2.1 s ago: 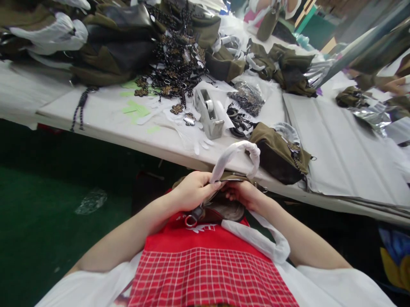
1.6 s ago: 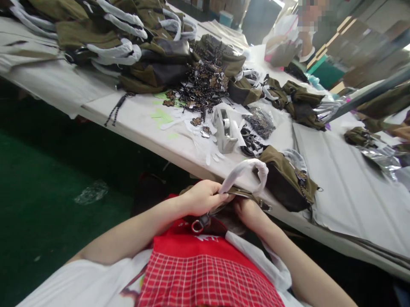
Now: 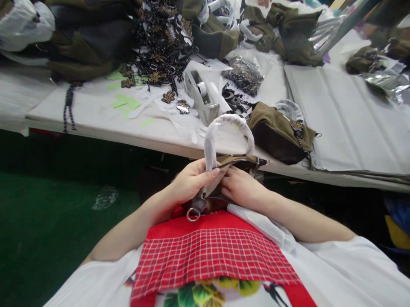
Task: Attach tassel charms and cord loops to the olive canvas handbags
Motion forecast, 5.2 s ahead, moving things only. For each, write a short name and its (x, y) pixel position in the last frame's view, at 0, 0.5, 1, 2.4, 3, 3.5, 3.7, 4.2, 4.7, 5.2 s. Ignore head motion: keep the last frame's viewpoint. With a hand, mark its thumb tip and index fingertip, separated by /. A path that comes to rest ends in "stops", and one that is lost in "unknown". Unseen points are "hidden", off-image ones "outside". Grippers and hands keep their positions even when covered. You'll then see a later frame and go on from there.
olive canvas handbag: (221, 181) (215, 179) (222, 166) (212, 181) (212, 182) (212, 181) (214, 177) (221, 177) (225, 180) (218, 178)
left hand: (223, 172)/(221, 170) (222, 167)/(219, 167) (225, 181)/(232, 171) (199, 161)/(201, 164) (197, 162)/(200, 163) (196, 160)/(200, 162) (202, 153)/(204, 155) (206, 154)/(209, 155) (213, 161)/(217, 161) (207, 161)/(212, 166)
right hand: (218, 189)/(214, 188) (217, 193)/(223, 205) unknown

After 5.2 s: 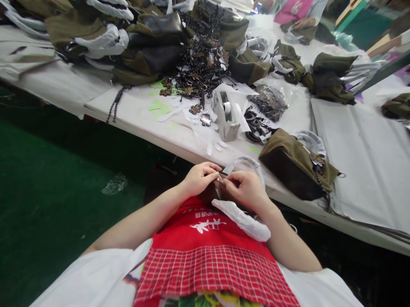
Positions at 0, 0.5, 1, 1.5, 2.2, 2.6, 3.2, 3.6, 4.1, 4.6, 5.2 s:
olive canvas handbag: (224, 194) (225, 197) (216, 189) (213, 193) (241, 187) (251, 185) (242, 188) (236, 195) (227, 189) (226, 188) (225, 186)
coiled black strap: (256, 126) (256, 126) (256, 126) (256, 126) (256, 126) (257, 128) (247, 157) (234, 158) stops
left hand: (218, 175)/(221, 181) (216, 180)/(219, 182) (203, 167)/(201, 173) (207, 172)/(206, 180) (246, 134)/(246, 134) (259, 120)/(254, 117) (236, 152)/(244, 158) (220, 159)/(222, 149) (216, 158)/(215, 156) (212, 161)/(213, 157) (220, 161)/(218, 165)
right hand: (226, 182)/(225, 188) (220, 184)/(221, 190) (223, 185)/(220, 190) (214, 183)/(211, 181) (225, 183)/(221, 192) (232, 188)/(225, 197) (228, 194)/(223, 202) (231, 179)/(226, 186) (227, 172)/(223, 178) (222, 169)/(219, 174) (221, 169)/(218, 174)

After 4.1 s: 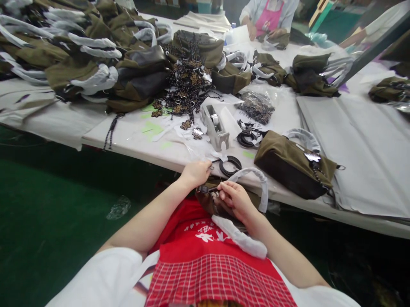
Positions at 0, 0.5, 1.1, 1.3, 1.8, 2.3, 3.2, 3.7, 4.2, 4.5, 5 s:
olive canvas handbag: (224, 200) (223, 199) (223, 197) (224, 200) (226, 207) (226, 207) (227, 205) (228, 202) (236, 210) (221, 206) (217, 202)
coiled black strap: (230, 165) (231, 167) (231, 167) (232, 166) (232, 171) (232, 171) (232, 171) (230, 172) (239, 173) (234, 194) (222, 204)
left hand: (211, 170)/(211, 167) (208, 173)/(209, 168) (215, 172)/(214, 176) (213, 168)/(213, 171) (219, 182)/(216, 183) (219, 186)/(220, 190) (219, 187)/(221, 188) (209, 212)/(212, 212) (214, 209)/(218, 208) (214, 216)/(216, 217) (212, 221)/(211, 224)
right hand: (221, 183)/(219, 190) (217, 180)/(216, 185) (216, 180)/(215, 185) (217, 182)/(217, 180) (222, 185)/(220, 186) (224, 190)/(218, 190) (223, 188)/(220, 189) (215, 171)/(226, 168) (253, 178)/(247, 183) (242, 193)/(239, 198) (230, 212)/(231, 215)

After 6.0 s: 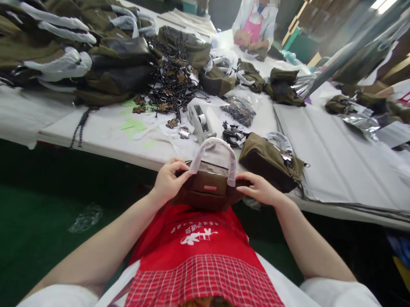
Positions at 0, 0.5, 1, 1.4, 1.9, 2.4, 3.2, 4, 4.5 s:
olive canvas handbag: (208, 188) (213, 193) (208, 191) (211, 192) (218, 187) stops
leopard bear tassel charm: (184, 132) (184, 132) (184, 132) (178, 123) (209, 205) (213, 206) (216, 205) (214, 198) (232, 201)
left hand: (193, 171)/(190, 174) (197, 168)/(194, 167) (180, 121)/(177, 121) (183, 109)/(180, 110) (216, 186)/(207, 188) (210, 192)/(206, 183) (211, 188)/(207, 196) (216, 190)/(213, 190) (230, 172)/(225, 176)
right hand: (239, 185)/(234, 181) (234, 171)/(234, 176) (235, 182)/(231, 181) (241, 186)/(238, 187) (224, 203)/(225, 180) (211, 196)/(209, 195) (216, 194)/(212, 194) (219, 190)/(214, 195) (233, 187)/(232, 194)

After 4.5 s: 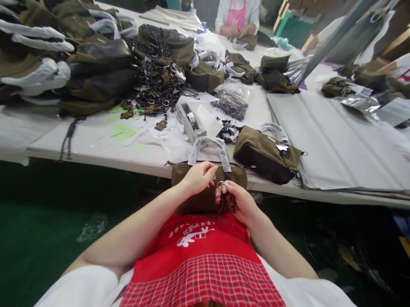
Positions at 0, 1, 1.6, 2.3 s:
leopard bear tassel charm: (226, 200) (233, 187) (233, 186) (223, 185)
left hand: (222, 170)/(218, 174) (229, 166)/(224, 171) (229, 173)/(228, 176) (228, 170)/(223, 172)
right hand: (225, 185)/(225, 192) (232, 173)/(231, 179) (231, 172)/(229, 179) (243, 174)/(241, 170)

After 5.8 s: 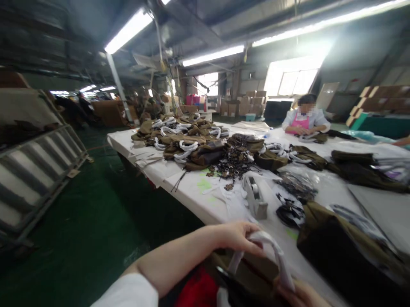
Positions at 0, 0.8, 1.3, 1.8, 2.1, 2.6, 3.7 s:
olive canvas handbag: (250, 277) (273, 284) (283, 305) (276, 296) (274, 301) (264, 283) (269, 289)
left hand: (265, 256)/(264, 249) (267, 275)/(262, 276) (271, 260)/(265, 261) (256, 259)/(258, 259) (252, 255)/(255, 257) (240, 247)/(242, 248) (256, 255)/(257, 255)

